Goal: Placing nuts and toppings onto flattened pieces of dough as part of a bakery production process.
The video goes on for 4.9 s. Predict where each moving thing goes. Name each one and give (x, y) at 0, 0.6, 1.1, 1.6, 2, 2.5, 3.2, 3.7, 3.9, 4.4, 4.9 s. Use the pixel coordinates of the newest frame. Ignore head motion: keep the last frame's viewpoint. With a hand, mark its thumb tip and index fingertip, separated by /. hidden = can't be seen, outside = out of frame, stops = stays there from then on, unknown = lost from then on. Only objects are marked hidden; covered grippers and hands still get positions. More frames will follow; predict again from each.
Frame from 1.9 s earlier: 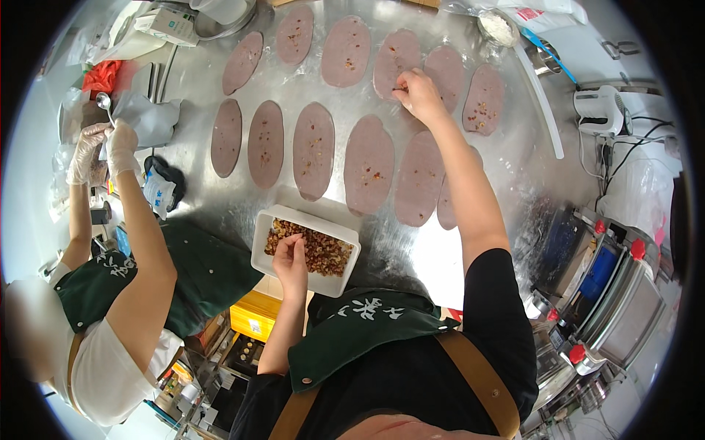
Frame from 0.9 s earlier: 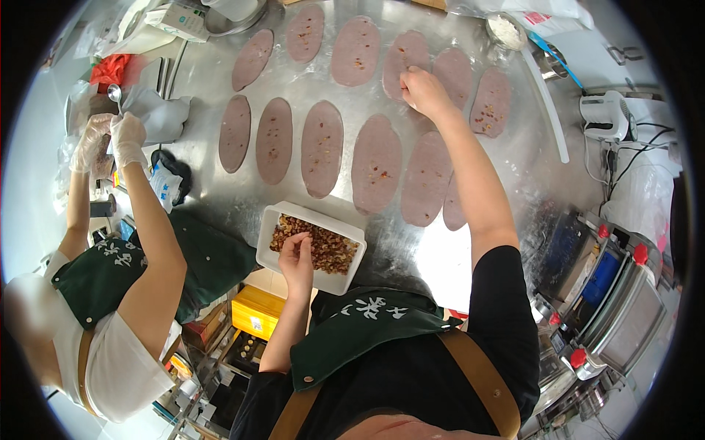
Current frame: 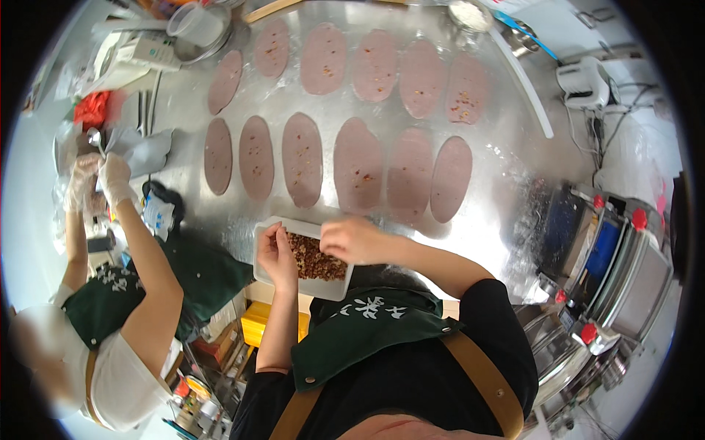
left hand: (282, 230)/(282, 226) (424, 112)/(425, 106) (447, 105)/(446, 101) (447, 112)/(447, 106) (444, 112)/(446, 108) (441, 115)/(445, 110) (317, 205)/(316, 202) (279, 249)/(279, 246) (301, 143)/(297, 143) (329, 83)/(328, 81) (325, 76)/(322, 75)
right hand: (328, 250)/(326, 248) (460, 114)/(461, 111) (460, 116)/(461, 114) (460, 108)/(462, 105) (456, 123)/(456, 120) (466, 123)/(467, 119) (384, 242)/(386, 236) (332, 243)/(331, 240) (380, 126)/(379, 121) (384, 96)/(383, 92) (383, 75)/(384, 73)

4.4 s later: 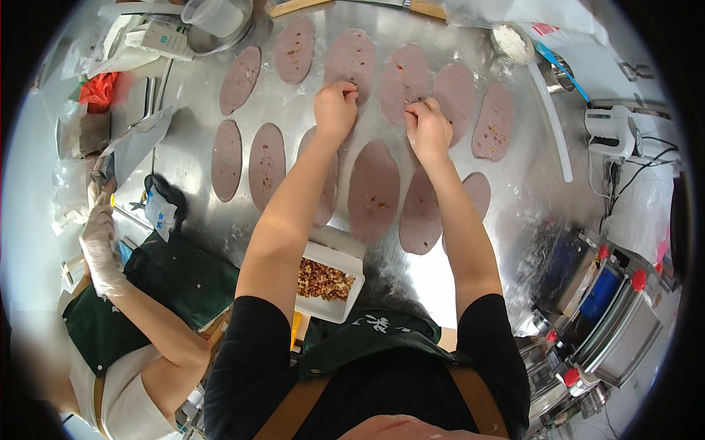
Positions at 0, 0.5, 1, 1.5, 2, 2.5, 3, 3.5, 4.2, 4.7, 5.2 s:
white rectangular tub of chopped nuts: (314, 278) (314, 278) (314, 278) (314, 278) (314, 278) (314, 278) (314, 278) (314, 278) (314, 278) (310, 278) (347, 281)
left hand: (353, 94)/(352, 91) (349, 85)/(346, 83) (349, 95)/(345, 94) (279, 275)/(277, 274) (292, 283)/(293, 279) (298, 285)/(298, 282) (300, 233)/(298, 232) (293, 55)/(286, 52) (295, 52)/(293, 49) (292, 232)/(289, 232) (335, 297)/(337, 295)
right hand: (409, 115)/(409, 111) (412, 94)/(413, 92) (401, 67)/(404, 68) (325, 277)/(321, 274) (375, 230)/(372, 221) (384, 201)/(387, 201) (340, 291)/(332, 287) (374, 281)/(375, 278) (363, 280)/(369, 277) (348, 281)/(356, 260) (392, 281)/(393, 275)

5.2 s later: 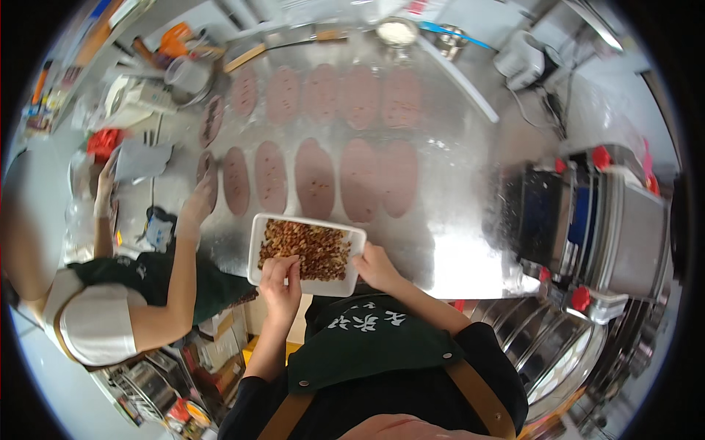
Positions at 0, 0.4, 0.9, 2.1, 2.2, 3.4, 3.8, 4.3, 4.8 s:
white rectangular tub of chopped nuts: (306, 253) (486, 203) (517, 207) (516, 185) stops
left hand: (294, 263)/(295, 259) (332, 254)/(335, 250) (345, 255)/(347, 253) (309, 266)/(307, 264) (306, 267)/(305, 265) stops
right hand: (355, 256)/(357, 254) (487, 247)/(481, 239) (511, 243)/(503, 240) (448, 250)/(451, 256) stops

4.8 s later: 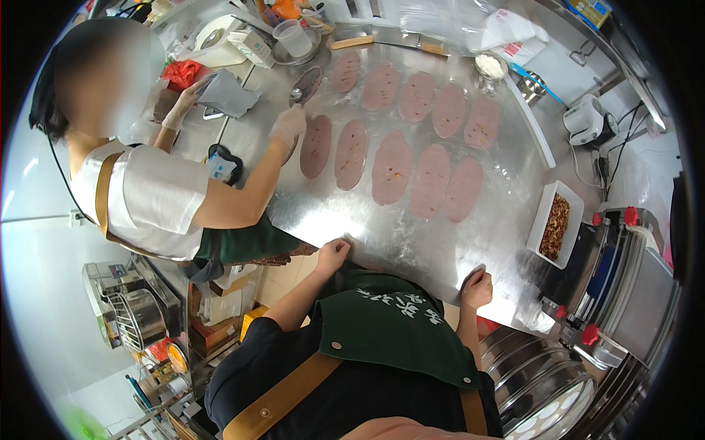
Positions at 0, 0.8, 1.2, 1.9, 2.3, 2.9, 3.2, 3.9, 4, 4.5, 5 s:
white rectangular tub of chopped nuts: (555, 224) (555, 224) (548, 223) (443, 265) (443, 269) (454, 267) (459, 270) (458, 272) (458, 272) (457, 268) (456, 276)
left hand: (347, 246)/(347, 247) (345, 247)/(344, 249) (378, 275)/(377, 277) (375, 277)/(374, 274) (341, 284)/(341, 284) (336, 301)/(336, 303) (341, 300)/(340, 301) (342, 298)/(341, 299) (339, 295)/(340, 295) (399, 259)/(398, 257) (420, 261)/(412, 259)
right hand: (481, 269)/(482, 276) (527, 264)/(521, 267) (541, 252)/(536, 251) (477, 268)/(475, 260) (475, 274)/(478, 273) (483, 281)/(485, 275) (489, 284)/(490, 277) stops

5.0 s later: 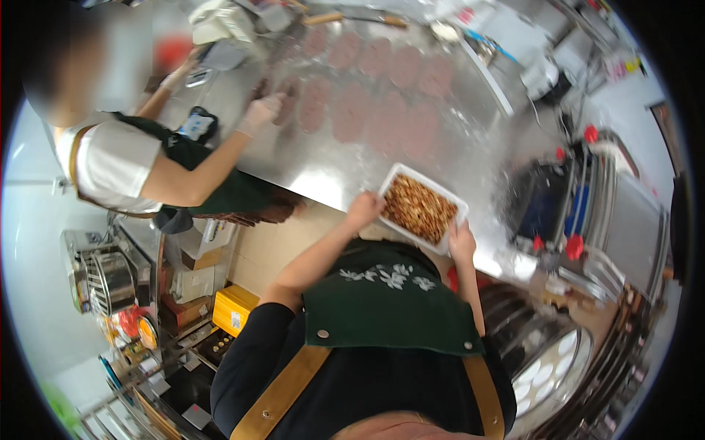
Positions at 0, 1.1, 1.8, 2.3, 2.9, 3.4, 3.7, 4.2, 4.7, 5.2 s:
white rectangular tub of chopped nuts: (420, 208) (416, 206) (418, 211) (418, 218) (419, 218) (421, 220) (418, 215) (422, 218) (419, 224) (421, 217)
left hand: (384, 203)/(377, 204) (372, 205)/(369, 206) (374, 210)/(372, 210) stops
right hand: (452, 224)/(462, 218) (430, 211)/(431, 199) (423, 216)/(425, 199) (404, 216)/(412, 195) (407, 211)/(411, 193) (410, 202)/(415, 196) (403, 223)/(413, 204) (416, 217)/(426, 212) (416, 242)/(424, 210) (406, 229)/(425, 205)

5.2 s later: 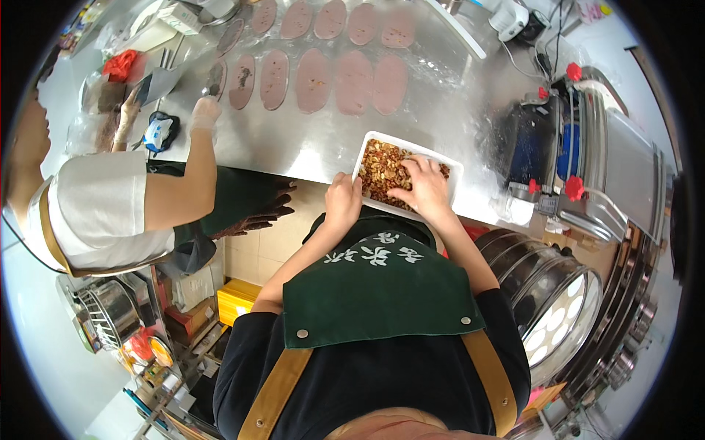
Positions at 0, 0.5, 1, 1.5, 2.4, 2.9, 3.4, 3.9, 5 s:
white rectangular tub of chopped nuts: (405, 177) (375, 195) (305, 259) (244, 316) (187, 282) (164, 228) (165, 165) (188, 114) (213, 71)
left hand: (358, 179)/(355, 186) (335, 219)/(335, 222) (282, 292)/(287, 292) (244, 345)/(251, 344) (183, 307)/(189, 308) (149, 244)/(154, 245) (145, 172)/(150, 173) (166, 123)/(169, 126) (191, 77)/(193, 78)
right hand: (392, 193)/(407, 165) (370, 197)/(370, 185) (297, 259)/(295, 257) (241, 316)/(238, 316) (192, 289)/(183, 285) (160, 240)/(157, 235) (176, 159)/(171, 149) (185, 115)/(181, 105) (205, 68)/(209, 63)

